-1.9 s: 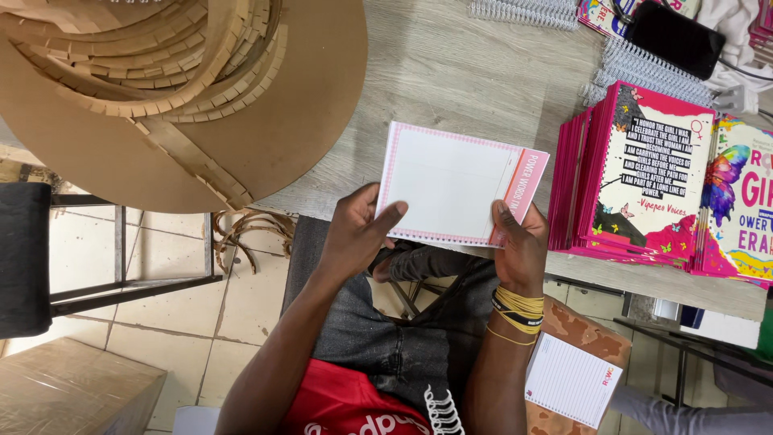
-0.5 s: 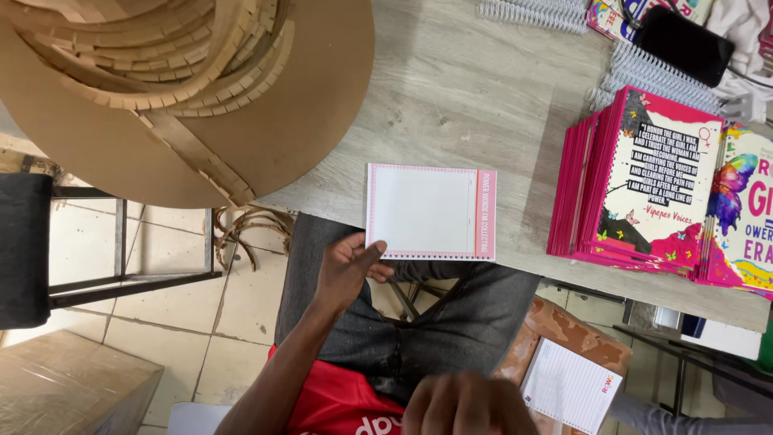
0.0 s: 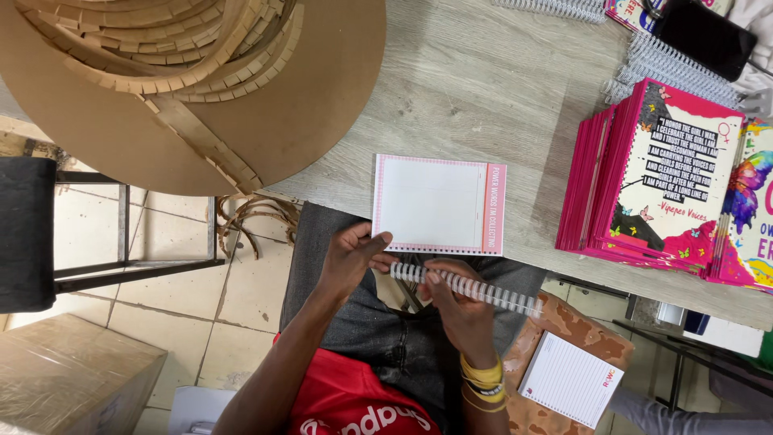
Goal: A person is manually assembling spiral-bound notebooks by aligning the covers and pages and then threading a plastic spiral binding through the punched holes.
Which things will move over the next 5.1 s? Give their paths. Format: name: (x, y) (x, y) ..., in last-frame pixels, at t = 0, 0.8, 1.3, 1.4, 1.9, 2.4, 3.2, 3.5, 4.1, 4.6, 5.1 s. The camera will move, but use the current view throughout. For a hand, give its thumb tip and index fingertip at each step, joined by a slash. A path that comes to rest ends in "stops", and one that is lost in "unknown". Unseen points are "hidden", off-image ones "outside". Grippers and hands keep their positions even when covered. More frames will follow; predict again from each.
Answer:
white spiral binding coil: (466, 288) (443, 280) (441, 277) (440, 278) (446, 267) (446, 256) (448, 257) (449, 256) (447, 255) (441, 256) (441, 256)
left hand: (390, 242)/(387, 248) (390, 243)/(391, 242) (393, 242)/(396, 240) (393, 243)/(395, 240) (401, 257)/(396, 240) (403, 257)/(395, 241) (406, 255)/(404, 257) (414, 264)/(409, 264) (412, 266)/(407, 261) (406, 260)/(403, 257) (413, 254)/(407, 259)
right hand: (435, 283)/(428, 276) (412, 270)/(410, 260) (415, 260)/(413, 252) (412, 259)/(412, 252) (416, 264)/(426, 290) (410, 257)/(409, 278) (409, 259)/(410, 271) (413, 254)/(413, 275) (418, 255)/(416, 281) (420, 255)/(423, 288) (433, 256)/(434, 287)

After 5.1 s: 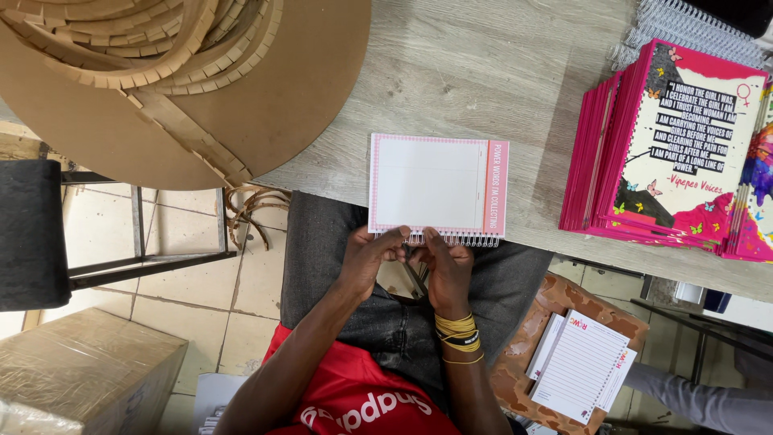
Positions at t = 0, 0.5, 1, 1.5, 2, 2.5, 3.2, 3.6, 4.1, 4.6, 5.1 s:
pink-bordered punched page stack: (438, 186) (437, 183) (434, 181) (431, 182) (432, 188) (433, 186) (434, 184) (435, 185) (435, 184) (439, 192) (483, 193)
white spiral binding coil: (440, 239) (431, 236) (423, 235) (416, 234) (411, 241) (418, 238) (419, 234) (421, 238) (421, 237) (425, 249) (525, 249)
left hand: (408, 238)/(403, 243) (427, 239)/(423, 257) (435, 240)/(431, 258) (458, 247)/(453, 266) (457, 246)/(454, 265) (459, 254)/(460, 268) (425, 237)/(424, 245) (381, 221)/(373, 226) (388, 227)/(383, 237) (412, 252)/(407, 245) (411, 249)/(381, 200)
right hand: (429, 239)/(432, 271) (438, 235)/(434, 262) (458, 234)/(452, 259) (476, 238)/(464, 251) (471, 259)/(461, 278) (486, 241)/(472, 267) (474, 246)/(470, 252) (480, 243)/(471, 252) (485, 239)/(467, 263) (426, 258)/(429, 233) (552, 234)/(532, 200)

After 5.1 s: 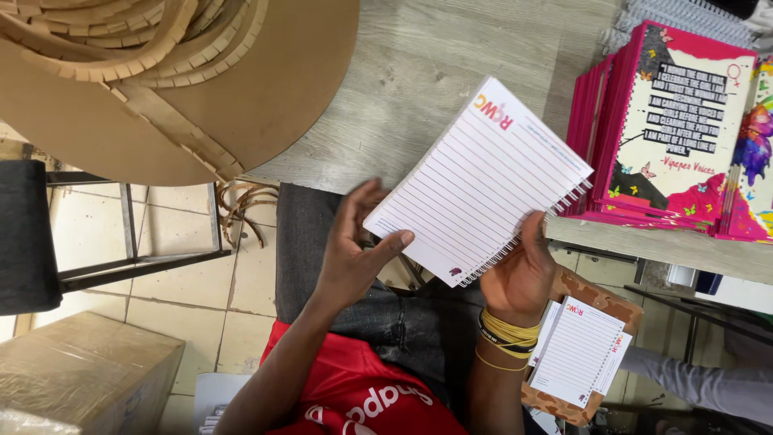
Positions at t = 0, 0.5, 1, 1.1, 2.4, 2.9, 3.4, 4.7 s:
pink-bordered punched page stack: (478, 182) (458, 185) (454, 185) (455, 185) (500, 129) (441, 136) stops
white spiral binding coil: (522, 237) (494, 236) (490, 237) (491, 237) hidden (443, 202) stops
left hand: (409, 239)/(377, 191) (398, 238)/(389, 222) (396, 238)/(387, 222) (395, 238)/(388, 222) (353, 215)/(341, 200) (357, 221)/(351, 219) (426, 237)/(423, 235) (592, 246)/(595, 243)
right hand: (549, 221)/(529, 187) (526, 217)/(505, 193) (522, 217)/(501, 196) (522, 215)/(501, 195) (468, 215)/(494, 199) (450, 215)/(467, 191) (727, 238)/(750, 218) (761, 255)/(763, 246)

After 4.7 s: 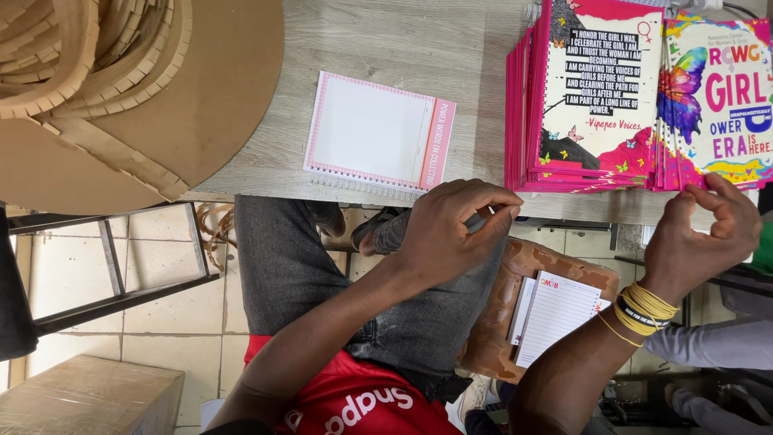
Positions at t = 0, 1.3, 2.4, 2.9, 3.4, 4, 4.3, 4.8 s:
pink-bordered punched page stack: (379, 132) (379, 132) (379, 132) (379, 132) (379, 132) (379, 132) (379, 132) (375, 154)
white spiral binding coil: (366, 186) (366, 186) (366, 186) (366, 186) (366, 186) (366, 186) (366, 186) (367, 210)
pink cover with printed quote: (598, 87) (585, 83) (536, 109) (538, 124) (488, 145) (411, 152) (485, 145) (523, 160)
colorful butterfly cover: (720, 105) (715, 107) (709, 290) (622, 169) (417, 81) (397, 134) hidden hidden
left hand: (514, 215)/(518, 212) (512, 132)/(505, 137) (480, 159)/(484, 139) (438, 176)/(444, 151) (377, 174)/(378, 148) (352, 162)/(324, 134) (338, 202)/(329, 202) (356, 218)/(351, 240)
right hand: (695, 204)/(694, 194) (725, 171)/(760, 167) (712, 294)/(711, 251) (589, 245)/(582, 239) (490, 205)/(482, 184) (416, 165)/(421, 144) (471, 184)/(491, 158) (506, 203)/(532, 169)

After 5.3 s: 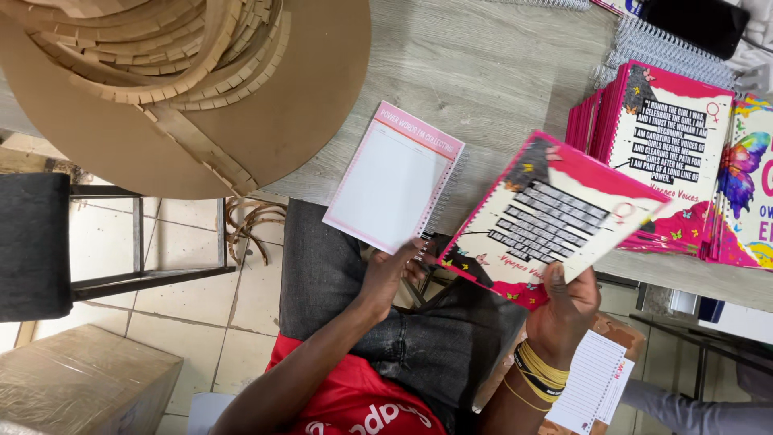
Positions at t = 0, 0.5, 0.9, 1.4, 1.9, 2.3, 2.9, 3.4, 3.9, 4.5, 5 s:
pink-bordered punched page stack: (394, 179) (397, 178) (398, 181) (394, 182) (419, 192) (417, 173) (441, 203) (472, 214) (749, 388) (751, 302) (751, 302)
white spiral binding coil: (442, 199) (445, 198) (445, 200) (443, 203) (470, 209) (484, 199) (492, 209) (526, 213) (629, 253) outside outside
pink cover with printed quote: (550, 221) (511, 218) (492, 221) (489, 223) (494, 215) (480, 228) hidden hidden hidden hidden hidden
left hand: (419, 252)/(425, 258) (425, 251)/(430, 261) (425, 252)/(429, 257) (423, 254)/(419, 240) (431, 271)/(428, 234) (449, 279)/(451, 239) (452, 306)/(452, 326) (418, 280)/(436, 277) (408, 235)/(413, 239) (397, 222)/(406, 252) (451, 207)/(448, 222)
right hand: (560, 276)/(567, 262) (529, 256)/(528, 248) (519, 247)/(512, 249) (518, 246)/(517, 239) (500, 256)/(504, 230) (460, 288)/(453, 256) (474, 273)/(473, 257) (480, 287)/(512, 256) outside (728, 334)/(690, 330) (536, 344)/(601, 343)

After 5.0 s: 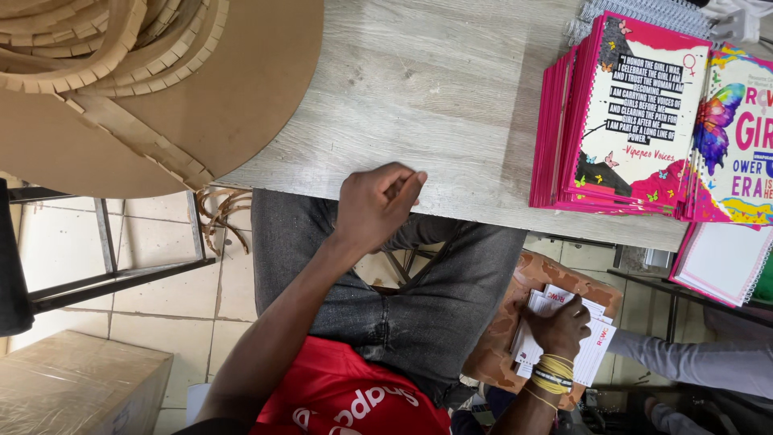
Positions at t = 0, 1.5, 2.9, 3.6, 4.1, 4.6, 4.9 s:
pink-bordered punched page stack: (568, 342) (451, 248) (390, 253) (478, 168) (420, 176) (446, 204) (464, 189)
left hand: (424, 185)/(422, 200) (393, 249)/(406, 241) (367, 244)/(375, 226) (426, 171)/(429, 154) (406, 222)/(423, 202) (383, 173)/(392, 172) (411, 179)/(401, 161)
right hand: (519, 312)/(581, 306) (530, 266)/(533, 265) (439, 269)/(437, 239) (469, 188)/(480, 163) (481, 201)/(478, 175) (508, 205)/(510, 177) (529, 194)/(528, 183)

